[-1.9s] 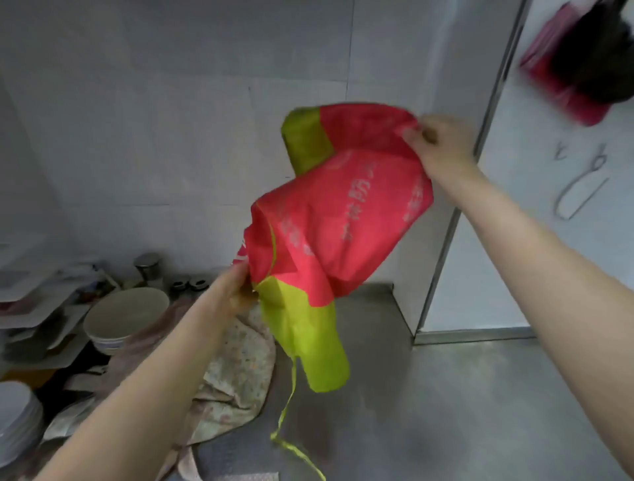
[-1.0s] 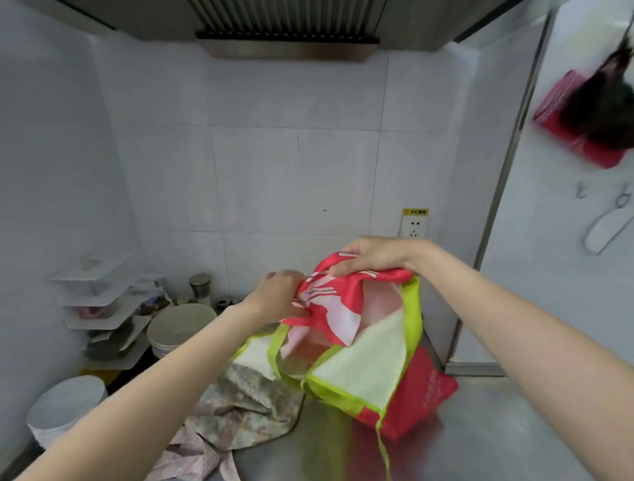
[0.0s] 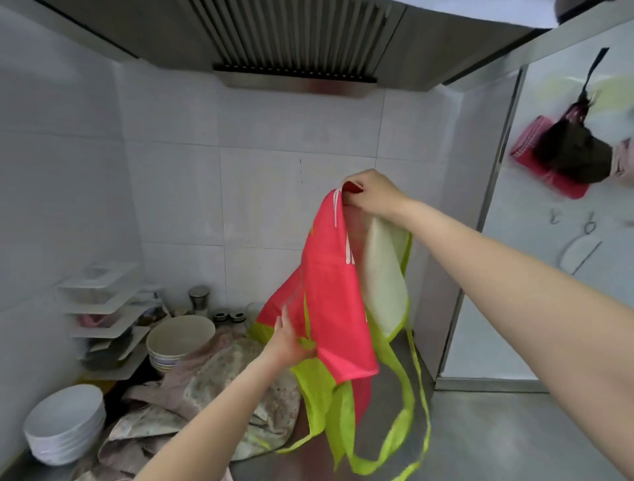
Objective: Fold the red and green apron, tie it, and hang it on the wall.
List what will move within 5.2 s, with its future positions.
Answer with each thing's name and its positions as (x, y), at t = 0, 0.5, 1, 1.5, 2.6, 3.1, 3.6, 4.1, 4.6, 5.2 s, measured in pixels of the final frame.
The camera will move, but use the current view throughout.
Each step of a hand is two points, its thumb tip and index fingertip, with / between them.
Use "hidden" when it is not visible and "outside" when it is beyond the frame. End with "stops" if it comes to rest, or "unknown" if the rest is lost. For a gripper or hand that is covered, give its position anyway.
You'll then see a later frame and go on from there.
red and green apron: (337, 303) (395, 318) (361, 331) (326, 269) (320, 302) (309, 328) (301, 300) (346, 290) (429, 306) (341, 414)
left hand: (333, 354)/(290, 306) (387, 260)/(383, 262) (270, 271)/(271, 264) (253, 177)/(247, 179) (194, 208)/(193, 204) (206, 217)/(214, 211) (208, 212)/(215, 207) (273, 272)/(271, 269) (374, 349)/(371, 346) (258, 452)/(249, 451)
right hand: (339, 197)/(340, 205) (346, 188)/(368, 191) (398, 257)/(399, 261) (387, 189)/(387, 192) (370, 218)/(375, 220) (377, 237)/(392, 238) (403, 170)/(392, 157) (407, 159)/(398, 152) (397, 199)/(394, 190) (284, 340)/(278, 311)

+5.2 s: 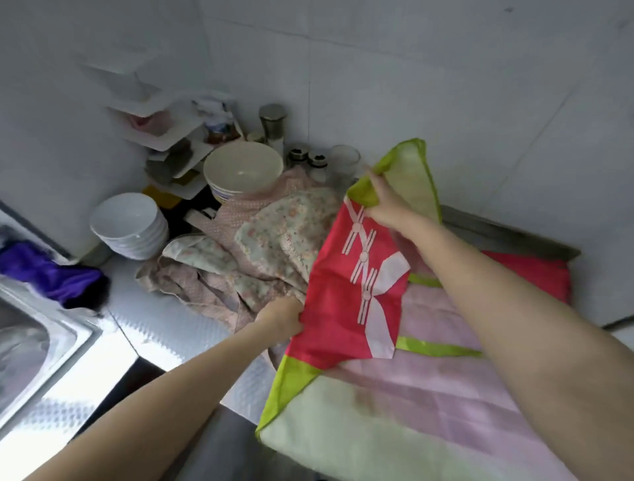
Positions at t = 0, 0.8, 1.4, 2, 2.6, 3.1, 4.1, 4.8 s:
red and green apron: (411, 332) (434, 371) (436, 381) (412, 336) (429, 343) (435, 365) (427, 385) (414, 394)
left hand: (299, 323)/(293, 316) (259, 388)/(294, 359) (299, 367)/(296, 359) (297, 326)/(286, 306) (358, 377)/(363, 338) (333, 398)/(362, 349) (283, 340)/(297, 327) (316, 334)/(320, 304)
right hand: (363, 212)/(365, 168) (335, 442)/(345, 372) (343, 463)/(341, 389) (436, 332)/(429, 327) (363, 389)/(364, 368) (421, 404)/(442, 369) (320, 375)/(324, 334) (349, 301)/(344, 298)

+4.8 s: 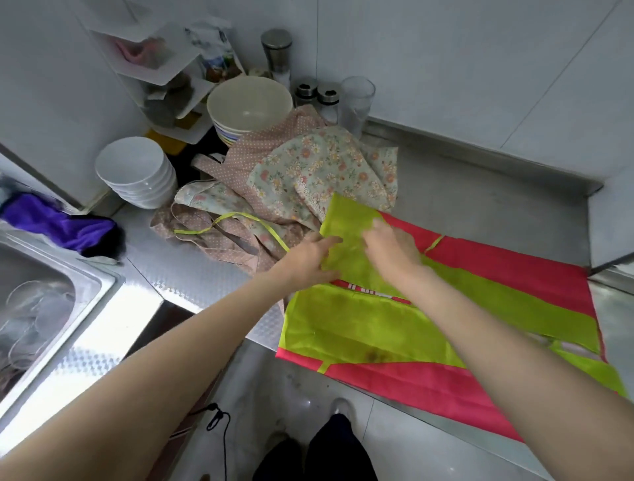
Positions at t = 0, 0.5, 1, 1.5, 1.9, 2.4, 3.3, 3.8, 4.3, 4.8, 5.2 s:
red and green apron: (436, 322) (422, 307) (417, 308) (422, 300) (428, 308) (430, 308) (452, 341) (440, 339) (408, 342) (418, 313) (424, 289)
left hand: (338, 272)/(340, 245) (281, 241)/(275, 255) (294, 312)/(288, 316) (292, 316)/(289, 316) (303, 301)/(293, 289) (338, 233)/(340, 247) (294, 271)/(301, 274) (297, 287)/(290, 292) (299, 281)/(299, 289) (368, 150)/(363, 153) (388, 254)/(388, 253)
right hand: (370, 239)/(364, 237) (289, 208)/(265, 203) (304, 277)/(298, 279) (309, 279)/(309, 279) (309, 277)/(299, 272) (374, 238)/(388, 209) (368, 343)/(355, 332) (336, 353)/(348, 337) (321, 266)/(321, 251) (425, 236)/(421, 228) (473, 215)/(469, 216)

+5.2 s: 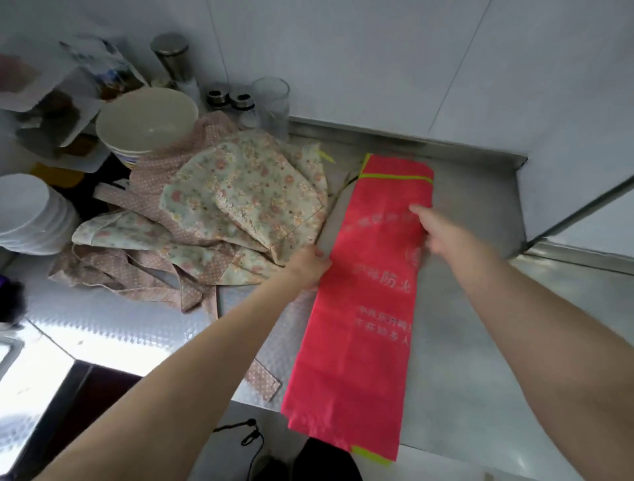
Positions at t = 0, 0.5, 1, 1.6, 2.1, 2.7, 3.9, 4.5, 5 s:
red and green apron: (369, 293) (379, 294) (380, 296) (366, 253) (370, 272) (361, 286) stops
left hand: (327, 262)/(326, 262) (347, 277)/(354, 279) (346, 283)/(344, 298) (325, 247)/(331, 250) (330, 301)/(333, 319) (307, 352)/(314, 366) (302, 383)/(301, 382) (311, 398)/(314, 387) (314, 390)/(324, 381)
right hand: (406, 207)/(404, 208) (414, 244)/(414, 235) (382, 309)/(398, 281) (396, 266)/(397, 251) (388, 322)/(412, 300) (379, 364)/(394, 363) (370, 455)/(363, 416) (357, 434)/(355, 411) (382, 440)/(370, 437)

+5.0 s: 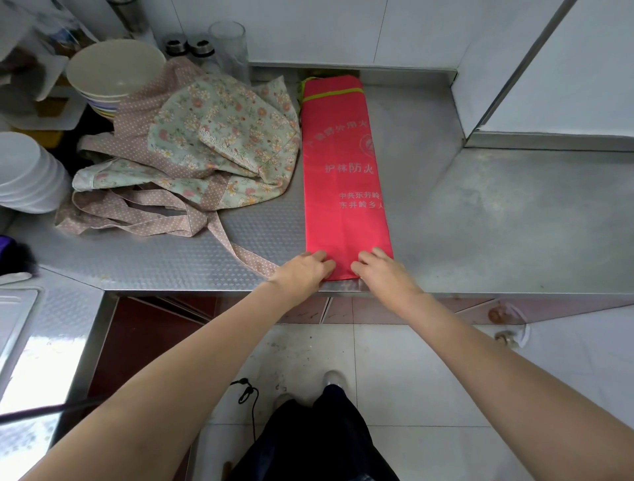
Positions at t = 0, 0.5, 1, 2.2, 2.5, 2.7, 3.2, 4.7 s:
red and green apron: (343, 178) (340, 186) (338, 182) (338, 178) (338, 175) (336, 174) (331, 182) (331, 193)
left hand: (319, 269)/(325, 265) (311, 287)/(317, 275) (303, 249)/(302, 242) (328, 268)/(338, 236) (302, 249)/(313, 230) (297, 231)/(295, 232) (289, 224)/(285, 233) (289, 219)/(286, 229)
right hand: (378, 290)/(370, 287) (364, 286)/(349, 278) (350, 268)/(356, 264) (351, 253)/(358, 228) (365, 255)/(354, 227) (368, 240)/(364, 230) (374, 212)/(377, 221) (364, 216)/(371, 223)

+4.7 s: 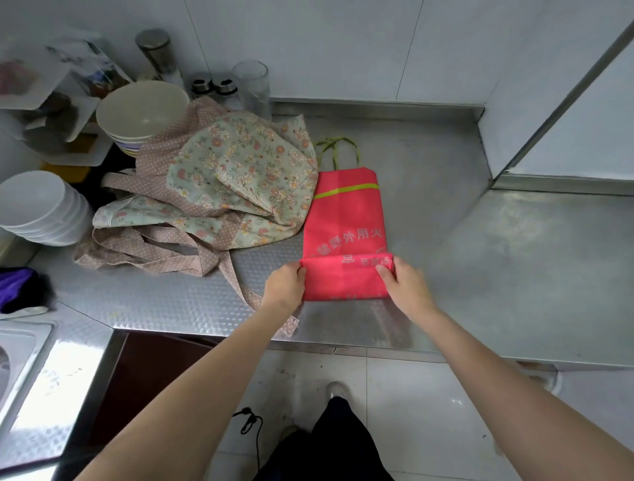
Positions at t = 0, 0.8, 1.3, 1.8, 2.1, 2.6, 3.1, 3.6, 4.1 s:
red and green apron: (346, 238) (349, 240) (351, 240) (352, 255) (353, 258) (352, 251) (356, 272) (354, 284) (359, 288)
left hand: (300, 263)/(298, 271) (332, 307)/(332, 265) (318, 290)/(318, 263) (318, 274)/(304, 273) (323, 272)/(309, 253) (323, 286)/(331, 255) (326, 278)/(314, 271) (321, 276)/(309, 279) (339, 273)/(336, 253)
right hand: (380, 265)/(387, 270) (388, 268)/(396, 244) (385, 292)/(374, 267) (389, 260)/(395, 275) (390, 265)/(402, 271) (377, 303)/(375, 256) (384, 269)/(393, 271) (391, 262)/(402, 270) (386, 251)/(395, 243)

